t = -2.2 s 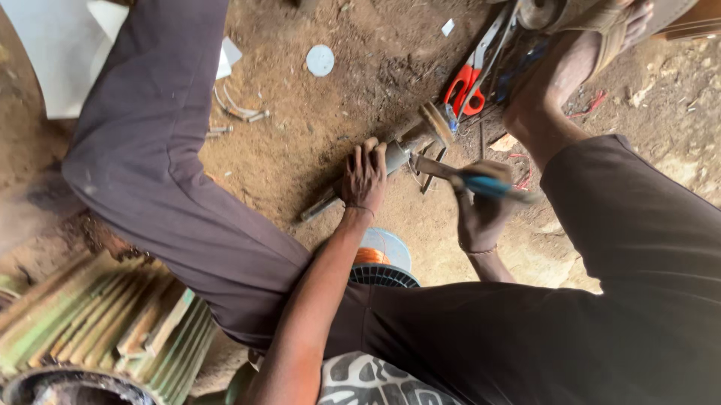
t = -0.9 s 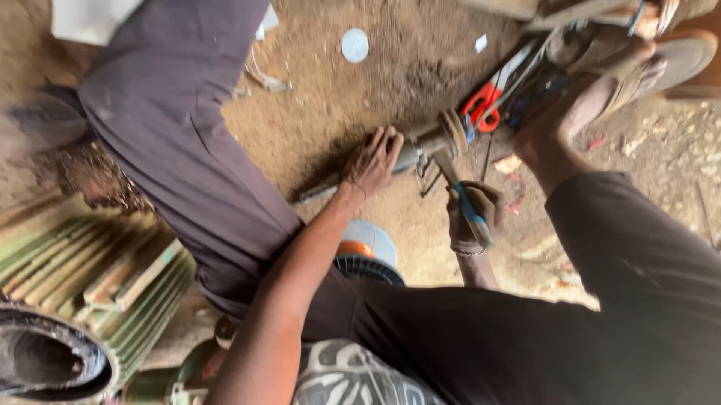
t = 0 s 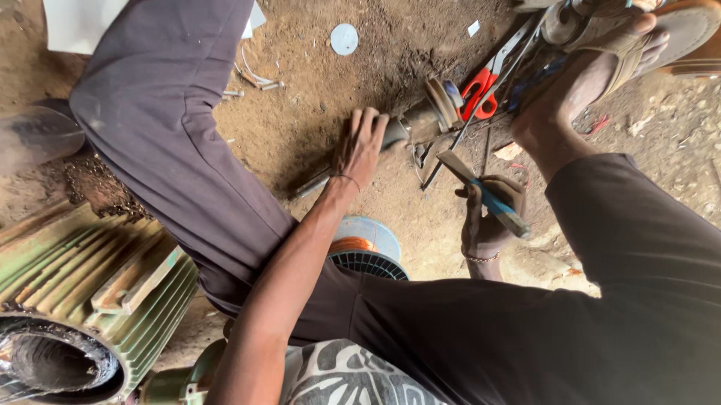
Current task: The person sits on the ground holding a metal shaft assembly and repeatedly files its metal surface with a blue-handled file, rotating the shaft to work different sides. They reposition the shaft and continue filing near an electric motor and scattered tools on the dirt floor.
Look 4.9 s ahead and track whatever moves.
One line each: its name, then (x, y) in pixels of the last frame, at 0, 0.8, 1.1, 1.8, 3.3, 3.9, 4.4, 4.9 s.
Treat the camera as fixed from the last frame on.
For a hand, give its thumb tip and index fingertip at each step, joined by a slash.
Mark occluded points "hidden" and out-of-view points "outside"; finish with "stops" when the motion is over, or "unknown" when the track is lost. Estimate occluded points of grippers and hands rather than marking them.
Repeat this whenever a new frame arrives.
blue-handled file: (483, 194) (467, 178) (465, 179) (447, 169) (468, 119) (480, 111) (444, 107) (519, 132)
left hand: (411, 140)/(384, 113) (382, 138)/(389, 103) (387, 138)/(391, 105) (401, 136)/(388, 98) (404, 132)/(382, 95) (405, 133)/(380, 99) (398, 138)/(381, 101) (381, 126)/(382, 94)
right hand: (474, 187)/(489, 181) (453, 171)/(470, 157) (448, 171)/(463, 158) (433, 159)/(445, 148) (470, 95)/(452, 92) (466, 106)/(457, 95) (455, 100)/(443, 95) (498, 131)/(508, 114)

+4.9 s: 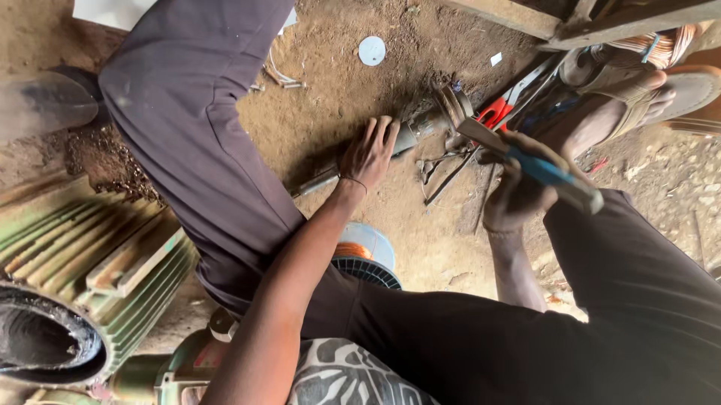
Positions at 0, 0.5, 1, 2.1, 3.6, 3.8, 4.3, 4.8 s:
metal rotor shaft assembly: (394, 141) (395, 141) (399, 154) (400, 148) (395, 156) stops
blue-handled file: (530, 164) (497, 142) (479, 133) (498, 157) (504, 199) (467, 213) (443, 205) (456, 210)
left hand: (392, 139)/(398, 108) (412, 143)/(400, 110) (412, 156)/(408, 120) (400, 143)/(409, 113) (483, 314)/(529, 273) (501, 23)/outside outside (558, 146)/(647, 6)
right hand: (510, 161)/(521, 146) (485, 131)/(477, 117) (485, 133)/(472, 120) (483, 146)/(486, 132) (492, 184)/(500, 170) (512, 152)/(521, 139) (562, 75)/(574, 62) (527, 121)/(538, 108)

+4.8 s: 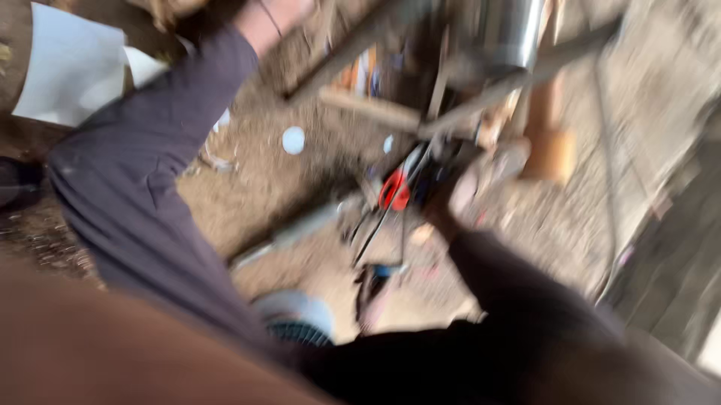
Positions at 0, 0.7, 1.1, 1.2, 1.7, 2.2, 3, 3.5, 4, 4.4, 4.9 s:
metal rotor shaft assembly: (310, 224) (321, 226) (322, 226) (323, 224) (325, 221) stops
blue-handled file: (381, 272) (390, 256) (400, 248) (387, 241) (399, 233) (389, 212) (391, 208) (376, 195) (386, 204) (395, 199) (383, 199)
left hand: (422, 190)/(435, 107) (330, 234)/(334, 201) (332, 237)/(333, 200) (334, 237)/(333, 199) (332, 231)/(334, 197) (330, 229)/(335, 198) (336, 233)/(338, 197) (336, 225)/(341, 195) (335, 229)/(340, 196) stops
right hand: (419, 193)/(425, 184) (377, 254)/(381, 245) (385, 231)/(384, 223) (381, 229)/(377, 220) (386, 221)/(379, 211) (383, 212)/(376, 200) (380, 199)/(372, 189) (374, 207)/(369, 190) (390, 203)/(380, 193) (387, 206)/(388, 194) (375, 205)/(382, 192)

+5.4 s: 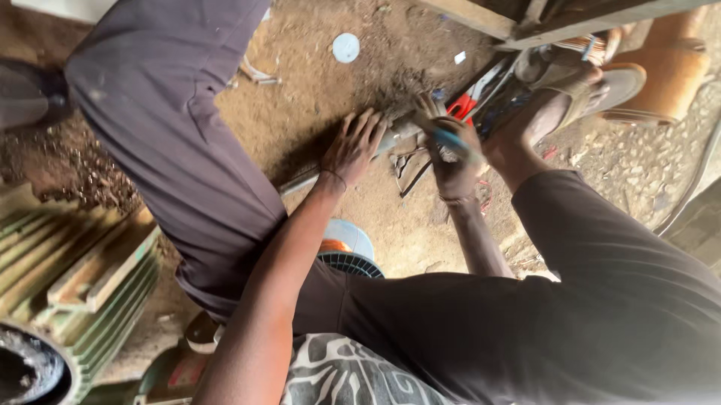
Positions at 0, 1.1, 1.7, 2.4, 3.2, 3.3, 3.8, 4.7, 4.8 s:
metal rotor shaft assembly: (372, 144) (358, 139) (351, 136) (353, 137) (346, 138) (350, 132) (400, 131) (398, 142) (395, 143)
blue-handled file: (442, 133) (417, 186) (436, 144) (413, 137) (436, 172) (461, 184) (495, 101) (477, 59) (440, 93)
left hand: (376, 153)/(386, 115) (376, 146)/(365, 93) (327, 158)/(324, 118) (311, 158)/(314, 127) (299, 164)/(300, 158) (315, 174)/(311, 160) (359, 187)/(346, 169) (368, 195)/(356, 170) (368, 195)/(356, 170)
right hand: (430, 131)/(436, 119) (405, 183)/(408, 176) (413, 141)/(427, 133) (380, 143)/(386, 140) (418, 174)/(424, 165) (438, 180)/(449, 171) (474, 115)/(480, 92) (486, 66)/(475, 62) (530, 83)/(516, 78)

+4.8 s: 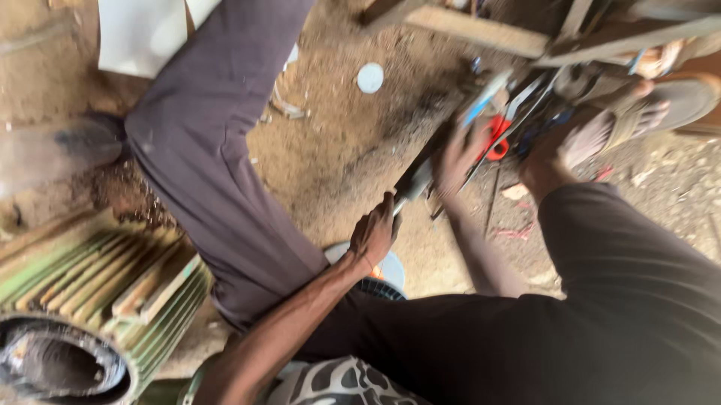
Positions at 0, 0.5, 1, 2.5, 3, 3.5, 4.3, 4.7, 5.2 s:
metal rotor shaft assembly: (428, 163) (428, 156) (431, 151) (431, 145) (445, 144) (448, 155) (447, 158) (445, 161) (423, 143)
blue-handled file: (475, 110) (480, 109) (533, 86) (455, 261) (480, 241) (512, 215) (412, 213) (426, 219) (471, 216)
left hand: (401, 214)/(390, 189) (400, 214)/(388, 189) (401, 212)/(387, 187) (401, 202)/(388, 174) (403, 198)/(399, 176) (424, 200)/(416, 166) (412, 184)/(407, 171) (409, 195)/(400, 162) (389, 172)/(391, 139)
right hand: (577, 96)/(561, 89) (569, 107)/(549, 92) (600, 102)/(557, 88) (486, 211)/(479, 204) (564, 152)/(575, 139) (489, 223)/(516, 195) (411, 215)/(429, 184) (419, 225)/(432, 197) (460, 223)/(481, 201)

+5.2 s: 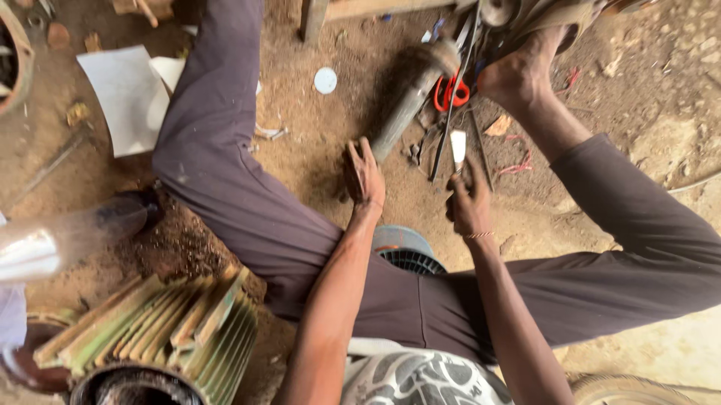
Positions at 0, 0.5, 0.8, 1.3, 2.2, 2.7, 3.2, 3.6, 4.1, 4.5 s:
metal rotor shaft assembly: (397, 124) (404, 120) (405, 120) (402, 126) (393, 121) (413, 109) (415, 111) (415, 116) (416, 125) (421, 122)
blue-handled file: (462, 166) (445, 169) (440, 173) (437, 131) (448, 143) (454, 144) (520, 71) (460, 11) (438, 58) (457, 58)
left hand: (378, 162)/(367, 132) (396, 153)/(372, 133) (385, 160)/(368, 134) (389, 159)/(364, 138) outside outside (377, 110)/(365, 108) (413, 188)/(402, 197) stops
right hand: (453, 176)/(466, 150) (439, 178)/(452, 150) (435, 180)/(444, 151) (432, 162)/(421, 133) (429, 142)/(433, 115) (446, 100)/(450, 81) (496, 10)/(484, 7) outside (436, 37)/(449, 14) (454, 42)/(448, 50)

